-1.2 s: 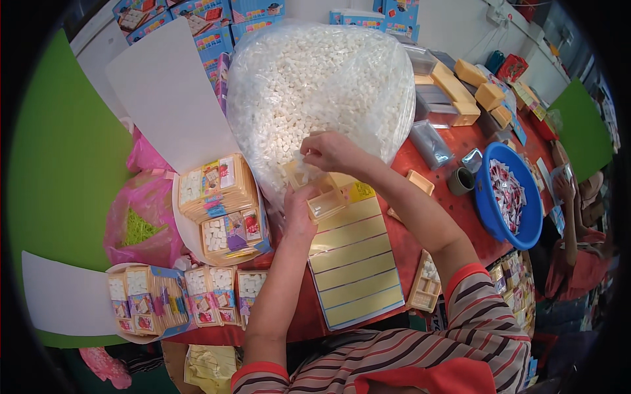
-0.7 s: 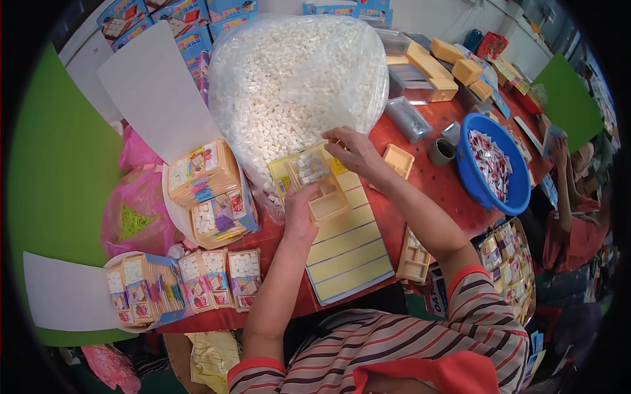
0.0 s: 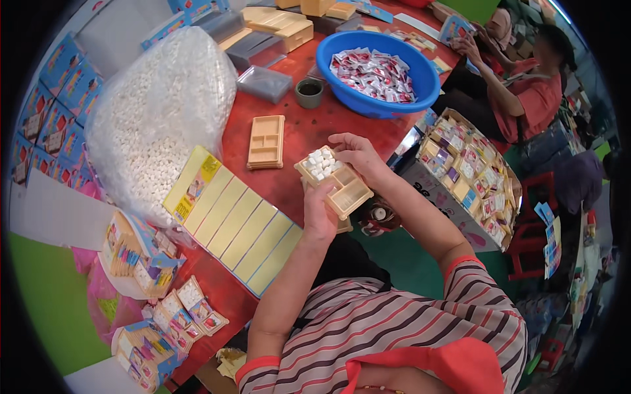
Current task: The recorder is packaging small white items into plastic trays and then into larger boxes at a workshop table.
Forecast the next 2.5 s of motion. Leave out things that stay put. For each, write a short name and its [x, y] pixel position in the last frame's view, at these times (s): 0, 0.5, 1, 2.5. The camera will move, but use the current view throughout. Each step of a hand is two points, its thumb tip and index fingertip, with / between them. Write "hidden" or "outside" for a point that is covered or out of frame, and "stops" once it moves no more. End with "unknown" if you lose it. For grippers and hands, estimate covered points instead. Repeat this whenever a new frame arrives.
beige plastic compartment tray with white pieces: [333, 181] [347, 171] [340, 166] [341, 169]
left hand: [330, 183]/[324, 161] [334, 186]/[324, 174] [329, 180]/[323, 168] [251, 282]/[241, 261]
right hand: [336, 155]/[326, 142] [357, 150]/[352, 138] [348, 151]/[350, 135] [331, 166]/[326, 137]

